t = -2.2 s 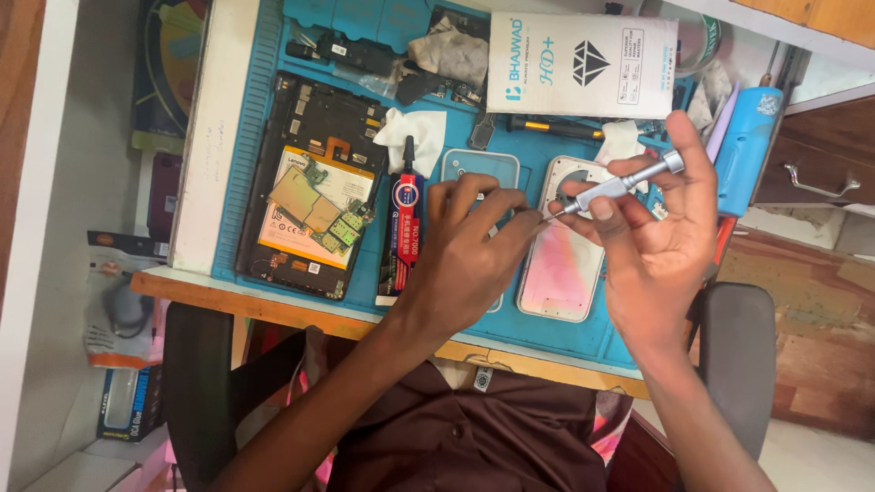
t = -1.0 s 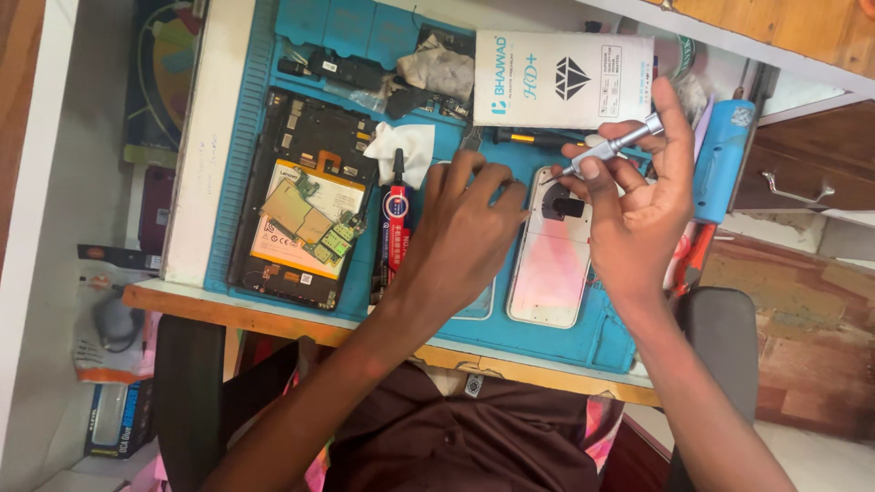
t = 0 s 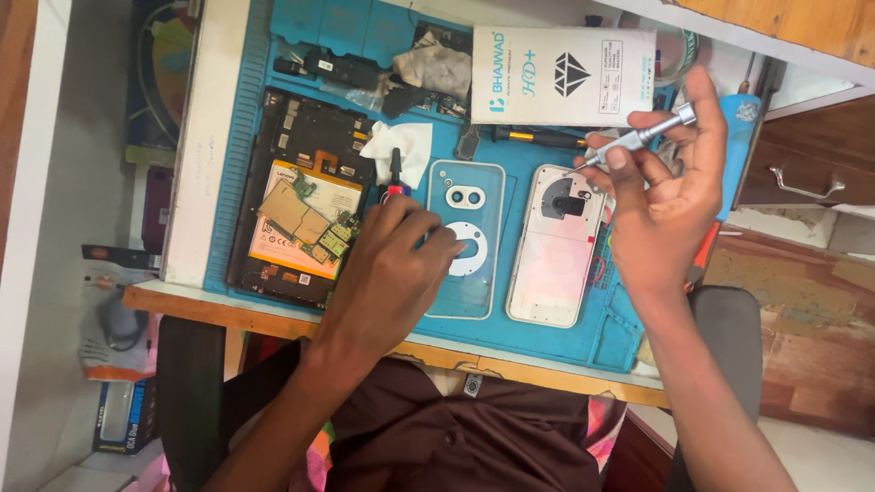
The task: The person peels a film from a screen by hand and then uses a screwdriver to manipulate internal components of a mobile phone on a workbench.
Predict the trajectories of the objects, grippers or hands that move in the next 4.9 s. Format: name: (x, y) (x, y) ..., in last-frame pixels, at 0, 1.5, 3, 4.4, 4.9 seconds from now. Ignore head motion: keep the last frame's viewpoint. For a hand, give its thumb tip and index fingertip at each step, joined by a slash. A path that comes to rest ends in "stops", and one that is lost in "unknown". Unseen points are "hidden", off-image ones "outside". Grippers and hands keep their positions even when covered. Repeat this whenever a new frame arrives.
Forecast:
silver precision screwdriver: (637, 138) (680, 213) (635, 220) (635, 219) (668, 208)
thin dark tweezers: hidden hidden (521, 253) (522, 253) (548, 225)
left hand: (453, 256)/(450, 243) (468, 274)/(467, 257) (517, 276)/(537, 252) (518, 275)/(539, 251) (560, 249)/(563, 227)
right hand: (612, 154)/(699, 80) (656, 220)/(748, 176) (682, 244)/(676, 184) (678, 243)/(677, 188) (654, 215)/(732, 175)

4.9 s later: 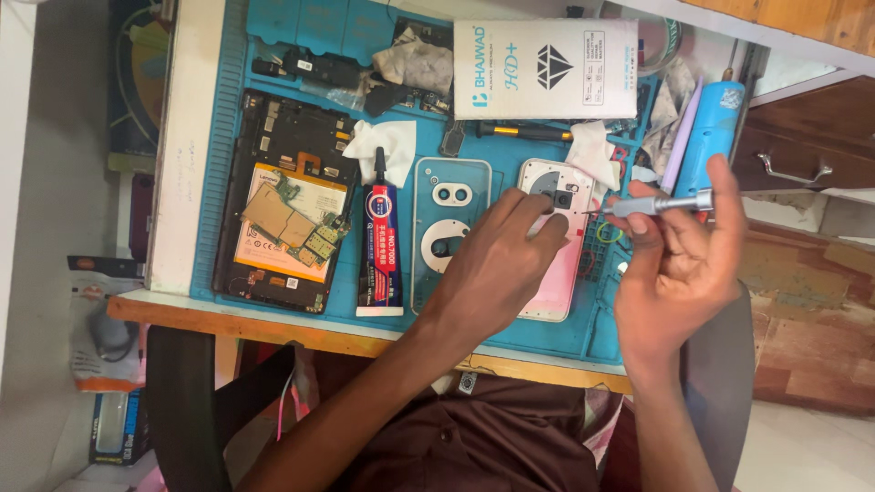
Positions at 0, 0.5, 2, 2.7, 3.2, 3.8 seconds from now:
silver precision screwdriver: (656, 205) (623, 210) (629, 203) (607, 191) (594, 196) (580, 207)
thin dark tweezers: (539, 225) (546, 239) (533, 240) (491, 217) stops
left hand: (551, 249)/(554, 227) (542, 254)/(557, 216) (524, 262)/(549, 223) (530, 239)/(517, 207) stops
right hand: (643, 212)/(718, 171) (616, 212)/(646, 181) (622, 212)/(678, 167) (604, 200)/(656, 156) (595, 209)/(620, 161) (603, 219)/(598, 175)

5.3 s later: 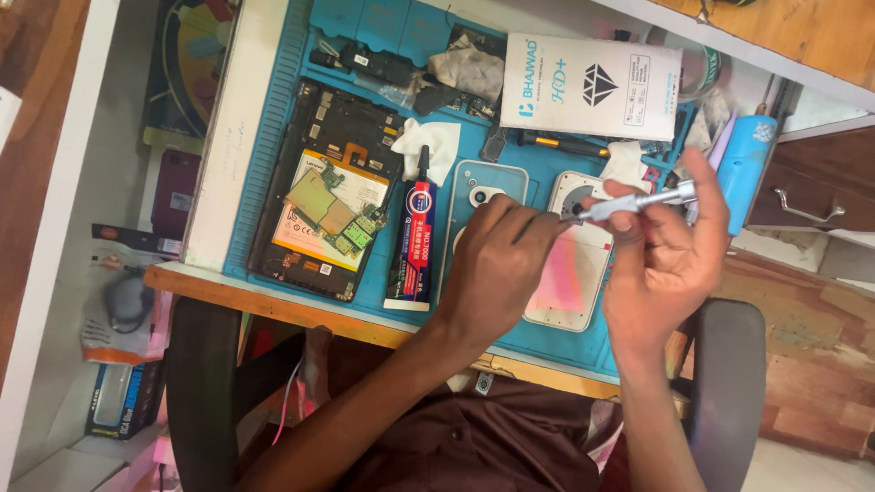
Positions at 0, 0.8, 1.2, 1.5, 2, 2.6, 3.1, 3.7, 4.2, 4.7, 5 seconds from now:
silver precision screwdriver: (633, 204) (602, 201) (605, 203) (601, 208) (613, 198) (665, 184) (656, 183) (666, 172) (668, 178) (670, 176) (678, 178)
thin dark tweezers: hidden hidden (473, 243) (535, 204) (555, 193) hidden hidden (537, 194) (549, 196) hidden hidden
left hand: (537, 246)/(559, 218) (478, 262)/(479, 246) (512, 251)/(507, 238) (550, 228)/(555, 209) (577, 216)/(579, 202) (582, 216)/(577, 183) (544, 204)/(556, 191) (531, 217)/(557, 186) (582, 224)/(580, 196) (543, 233)/(526, 228) (479, 260)/(487, 245)
right hand: (619, 206)/(690, 164) (599, 212)/(603, 185) (643, 221)/(639, 168) (652, 231)/(640, 166) (659, 224)/(649, 169) (643, 195)/(737, 155) (637, 195)/(720, 147) (640, 178)/(728, 137) (639, 189)/(727, 144) (653, 187)/(741, 146) (658, 194)/(737, 143)

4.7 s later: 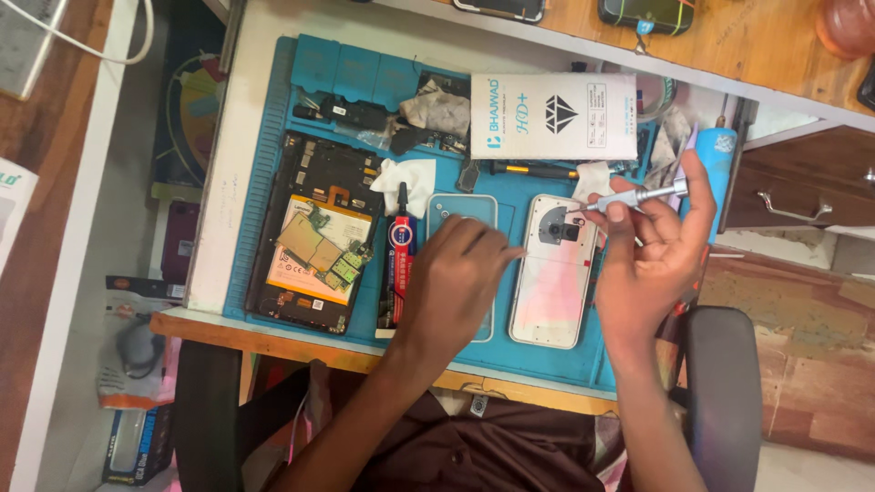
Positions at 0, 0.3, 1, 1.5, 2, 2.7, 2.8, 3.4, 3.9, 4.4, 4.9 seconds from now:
silver precision screwdriver: (632, 197) (635, 198) (600, 214) (599, 207) (604, 204) (620, 190) (642, 186) (810, 237) (762, 224) (787, 243) (819, 358)
thin dark tweezers: hidden hidden hidden (471, 240) (543, 195) (539, 199) (539, 200) (448, 247) (414, 312) (413, 304) (477, 342)
brown wooden drawer with metal handle: (796, 201) (796, 201) (796, 201) (796, 201) (796, 201) (796, 201) (796, 201) (796, 201) (806, 217) (825, 234) (821, 296)
left hand: (518, 257)/(503, 253) (462, 286)/(467, 271) (461, 296)/(456, 288) (505, 260)/(493, 250) (515, 230)/(544, 214) (524, 228)/(548, 214) (541, 226)/(552, 212) (462, 259)/(471, 243) (438, 285)/(433, 271) (435, 290)/(430, 279) (510, 323)/(510, 311)
right hand: (618, 207)/(689, 166) (621, 214)/(680, 164) (629, 221)/(623, 178) (650, 209)/(630, 166) (658, 218)/(641, 162) (606, 207)/(652, 151) (629, 194)/(686, 133) (861, 212)/(845, 180) (829, 191)/(792, 210) (836, 193)/(796, 224) (801, 340)/(814, 300)

